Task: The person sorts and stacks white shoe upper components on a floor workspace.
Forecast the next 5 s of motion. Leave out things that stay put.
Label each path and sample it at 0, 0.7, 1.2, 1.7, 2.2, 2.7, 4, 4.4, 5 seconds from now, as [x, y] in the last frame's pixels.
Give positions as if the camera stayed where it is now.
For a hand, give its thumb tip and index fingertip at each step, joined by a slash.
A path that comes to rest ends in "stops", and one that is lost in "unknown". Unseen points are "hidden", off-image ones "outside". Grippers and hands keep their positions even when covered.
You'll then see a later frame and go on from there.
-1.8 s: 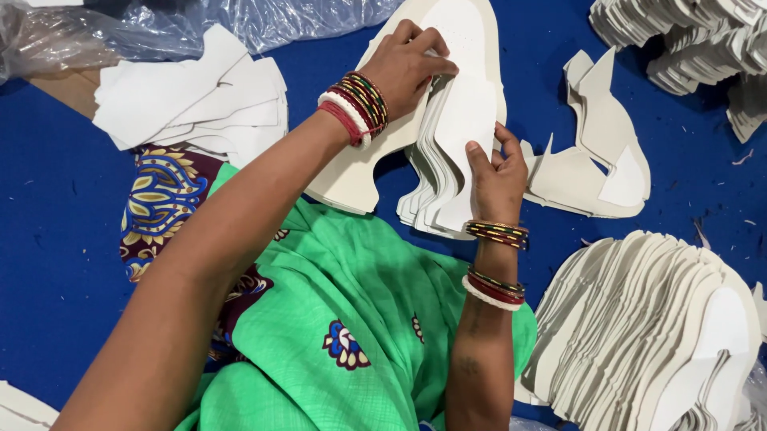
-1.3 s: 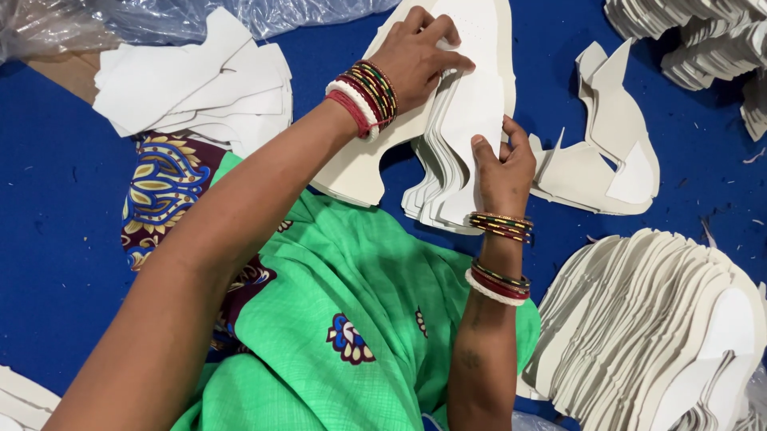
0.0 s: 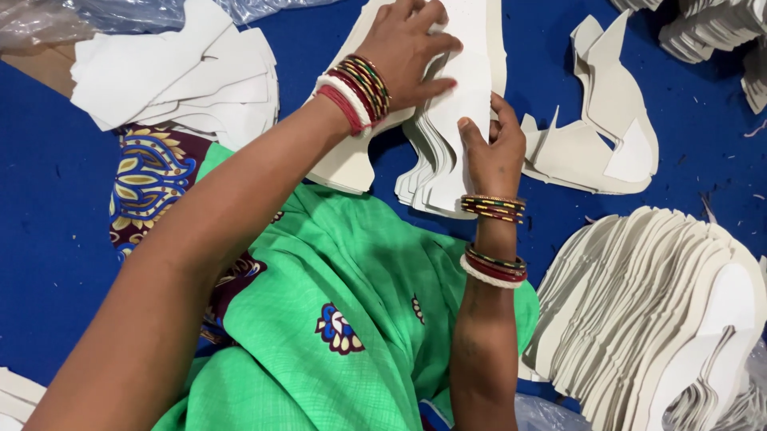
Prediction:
white curved shoe lining piece: [465, 108] [447, 135] [432, 157] [447, 155] [414, 132] stops
right hand: [463, 121]/[489, 96] [439, 172]/[485, 105] [444, 192]/[452, 174] [444, 190]/[465, 200] [419, 160]/[479, 124] [438, 148]/[506, 107] [406, 129]/[447, 91] [406, 128]/[447, 90] [397, 120]/[434, 82]

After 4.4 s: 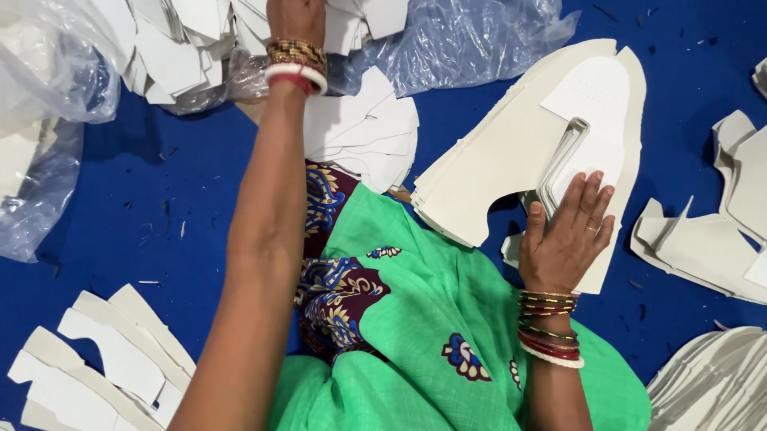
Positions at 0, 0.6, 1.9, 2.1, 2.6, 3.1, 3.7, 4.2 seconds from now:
white curved shoe lining piece: hidden [423, 57] [466, 161] [492, 155] [480, 70] [433, 73] stops
white curved shoe lining piece: hidden hidden [395, 126] [391, 123] [374, 102] [401, 110] [395, 250] [383, 180]
small bunch of white lining pieces: hidden [363, 37] [347, 72] [346, 74] [309, 49] [336, 75] [450, 155] [326, 159]
left hand: outside outside/[337, 21] [327, 31]/[335, 23] [332, 41]/[337, 24] [265, 16]/[280, 9] [311, 30]/[325, 24] [414, 158]/[414, 137] [327, 88]/[339, 114]
right hand: [535, 202]/[581, 174] [532, 193]/[572, 166] [471, 180]/[467, 150] [491, 168]/[493, 132] [518, 14]/outside [387, 137]/[387, 116] [510, 164]/[499, 62] [392, 182]/[394, 145]

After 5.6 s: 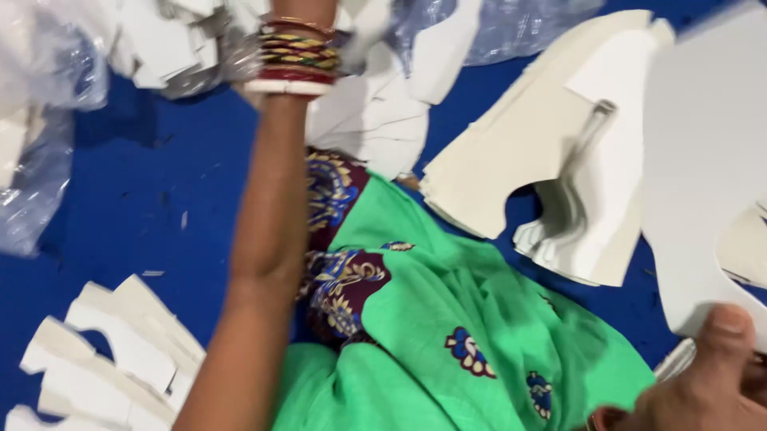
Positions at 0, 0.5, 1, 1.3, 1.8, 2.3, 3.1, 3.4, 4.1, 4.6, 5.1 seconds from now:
white curved shoe lining piece: [611, 180] [611, 180] [611, 180] [611, 180] [611, 180] [611, 180] [611, 180] [691, 242] [677, 244] [667, 238] [676, 267]
white curved shoe lining piece: [701, 168] [684, 263] [648, 239] [537, 196] [452, 166] [483, 104] [515, 129] [455, 165] [445, 157] [436, 168] [437, 97]
stack of cream U-shaped shoe uppers: [569, 141] [569, 141] [569, 141] [569, 141] [569, 141] [569, 141] [569, 141] [623, 194] [612, 182] [601, 177] [605, 178]
left hand: outside [431, 68]/[452, 45] [494, 127]/[495, 113] [536, 154]/[553, 136] [421, 117]/[418, 111] [468, 128]/[471, 66] [510, 128]/[516, 89] [456, 153]/[461, 127] [444, 145]/[451, 123] [434, 154]/[444, 128] [432, 90]/[440, 57]
right hand: [716, 294]/[745, 303] [719, 367]/[735, 368] [680, 304]/[718, 311] [529, 268]/[546, 261] [472, 246]/[474, 242] [569, 204]/[598, 174] [525, 205]/[562, 167] [546, 233]/[609, 183] [625, 200]/[676, 185] [626, 185]/[670, 168] [500, 123]/[556, 83]

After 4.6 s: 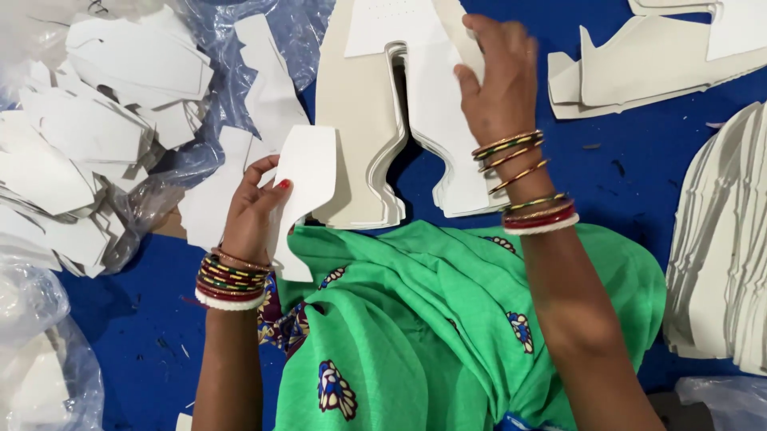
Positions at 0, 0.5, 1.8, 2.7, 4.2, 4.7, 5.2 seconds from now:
white curved shoe lining piece: [447, 120] [468, 143] stops
white curved shoe lining piece: [302, 192] [217, 163] [336, 128] [338, 121] [347, 124] [353, 126] [361, 119]
left hand: [285, 187]/[281, 158] [199, 168]/[189, 136] [329, 118]/[306, 96] [332, 113]/[309, 92] [339, 188]/[332, 163] [348, 205]/[340, 188] [366, 199]/[347, 188]
right hand: [452, 66]/[464, 20] [298, 125]/[309, 51] [379, 132]/[367, 22] [389, 75]/[363, 19] [372, 132]/[353, 61] unknown

